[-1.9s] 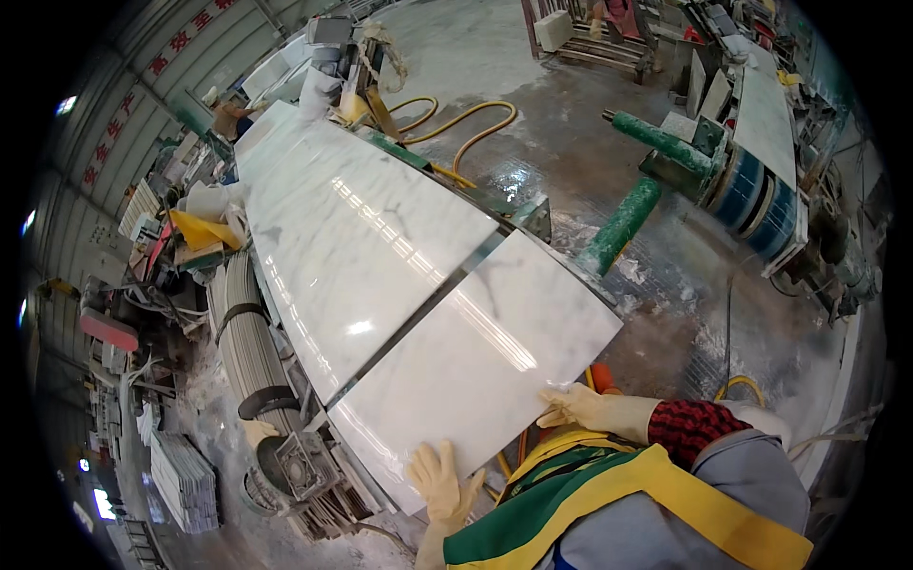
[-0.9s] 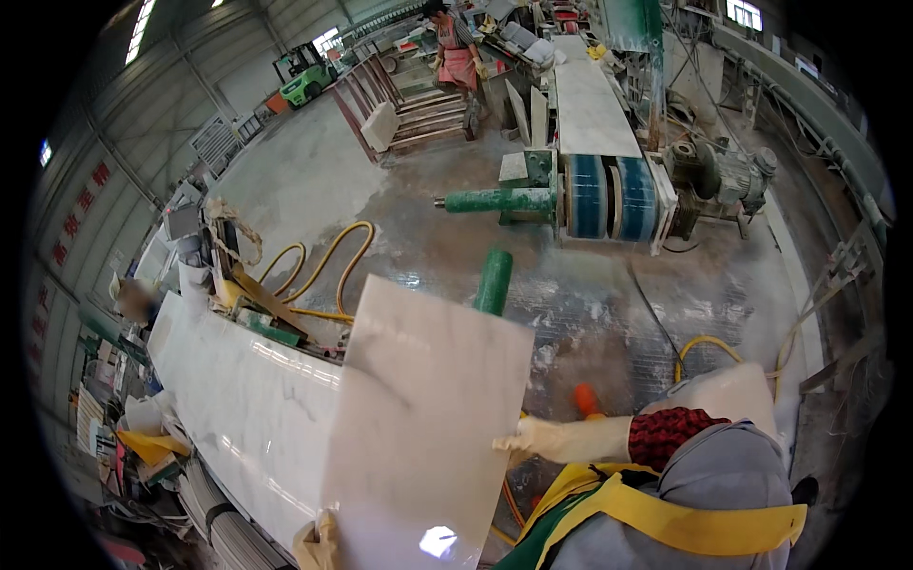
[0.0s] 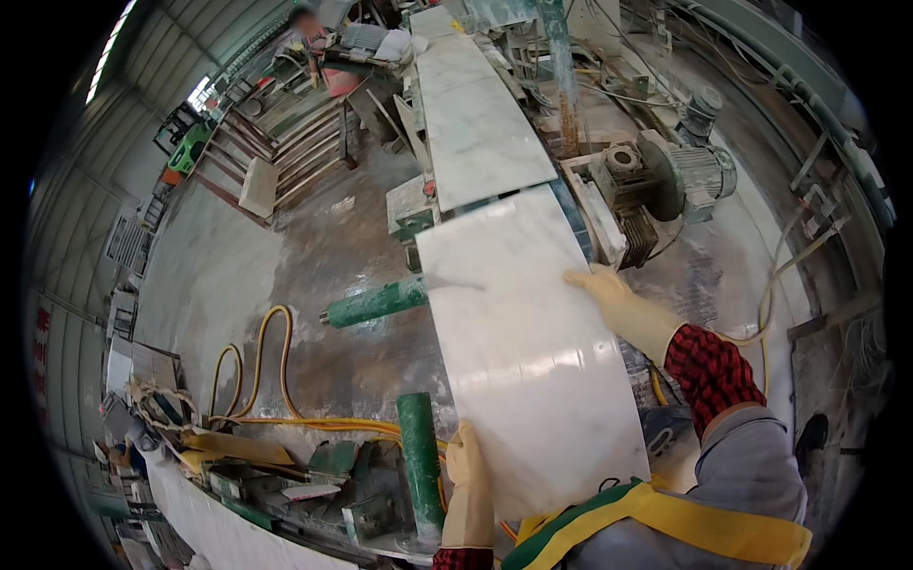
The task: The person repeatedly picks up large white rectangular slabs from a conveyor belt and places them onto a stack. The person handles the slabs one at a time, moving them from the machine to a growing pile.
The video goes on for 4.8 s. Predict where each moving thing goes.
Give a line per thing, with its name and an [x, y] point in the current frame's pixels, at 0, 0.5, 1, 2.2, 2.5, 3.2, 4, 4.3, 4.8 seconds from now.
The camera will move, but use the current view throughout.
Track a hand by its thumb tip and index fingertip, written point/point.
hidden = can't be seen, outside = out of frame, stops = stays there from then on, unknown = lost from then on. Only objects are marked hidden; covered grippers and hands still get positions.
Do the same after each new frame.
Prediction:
white marble slab: [528, 349] [536, 327] [534, 316] [536, 299] [533, 293] [526, 275] [529, 264] stops
left hand: [464, 422]/[477, 431] [471, 392]/[471, 404] [469, 362]/[471, 371] [475, 340]/[482, 350] [472, 332]/[478, 341] [468, 326]/[473, 334] [484, 319]/[482, 329] [485, 380]/[508, 381] [484, 367]/[492, 373]
right hand: [565, 279]/[572, 275] [612, 323]/[605, 328] [612, 367]/[608, 368] [615, 341]/[610, 343] [611, 333]/[606, 336] [606, 323]/[602, 328] [610, 311]/[609, 319] [608, 306]/[609, 312] [605, 300]/[606, 304]

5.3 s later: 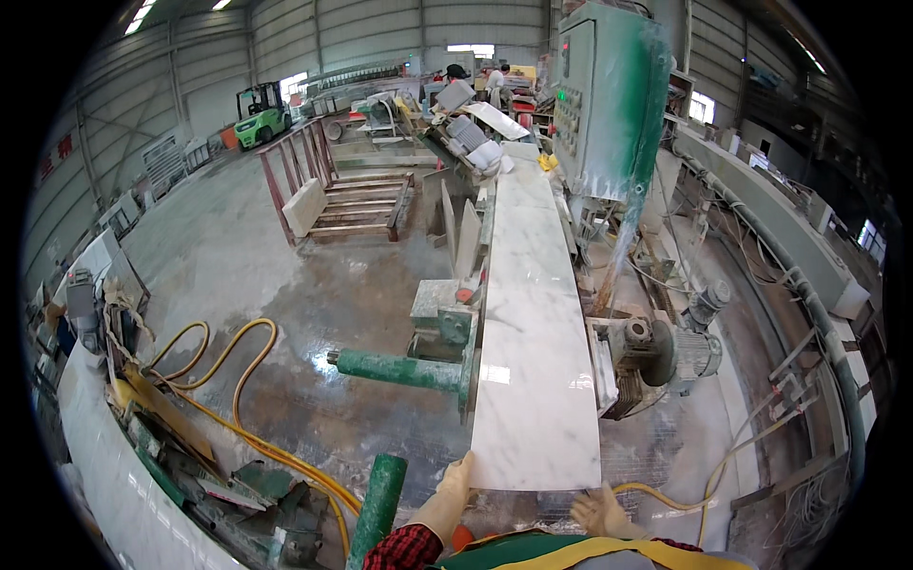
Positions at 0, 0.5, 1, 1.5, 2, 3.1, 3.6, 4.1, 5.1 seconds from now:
left hand: [470, 453]/[472, 458] [472, 447]/[474, 454] [437, 454]/[432, 451] outside outside outside outside outside outside
right hand: [603, 483]/[586, 490] [588, 486]/[568, 489] [536, 469]/[526, 466] [538, 459]/[531, 458] [545, 453]/[537, 453] [540, 450]/[535, 449] [541, 447]/[536, 445] [531, 512]/[530, 507] [505, 530]/[505, 521]

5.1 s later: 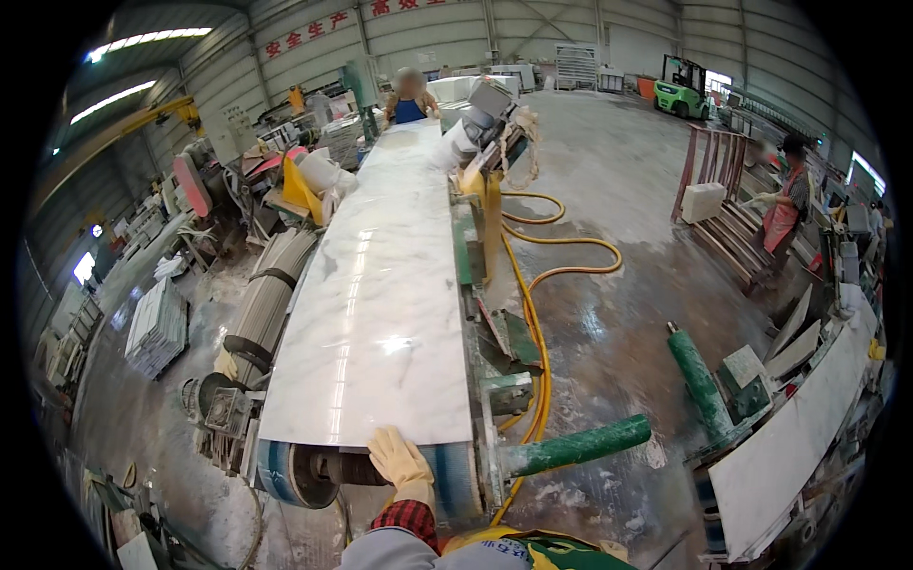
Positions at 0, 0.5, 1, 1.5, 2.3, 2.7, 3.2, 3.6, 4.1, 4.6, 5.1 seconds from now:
left hand: [410, 442]/[392, 428] [385, 460]/[375, 439] [301, 417]/[287, 403] [299, 414]/[284, 400] [292, 413]/[281, 402] [291, 417]/[281, 404] [291, 418]/[280, 406] [288, 420]/[279, 408] stops
right hand: [597, 551]/[602, 547] [570, 506]/[573, 502] [465, 442]/[472, 417] [453, 403]/[451, 378] [460, 383]/[457, 361] [459, 387]/[453, 364] [458, 388]/[453, 364] [459, 390]/[454, 366] stops

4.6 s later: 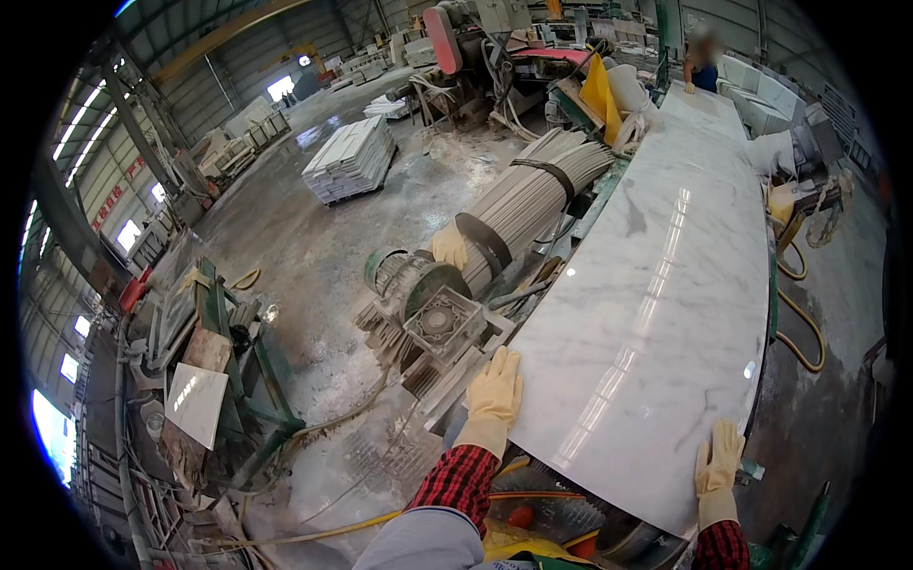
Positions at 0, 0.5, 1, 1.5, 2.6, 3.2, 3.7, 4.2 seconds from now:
left hand: [519, 378]/[514, 355] [516, 380]/[512, 358] [516, 382]/[510, 360] [513, 384]/[507, 363] [510, 389]/[505, 367] [513, 390]/[506, 370] [512, 393]/[503, 378] [509, 396]/[501, 377]
right hand: [707, 448]/[720, 424] [707, 450]/[719, 426] [707, 452]/[719, 428] [705, 455]/[717, 431] [704, 459]/[717, 436] [707, 462]/[727, 443] [695, 494]/[719, 475] [665, 535]/[691, 519]

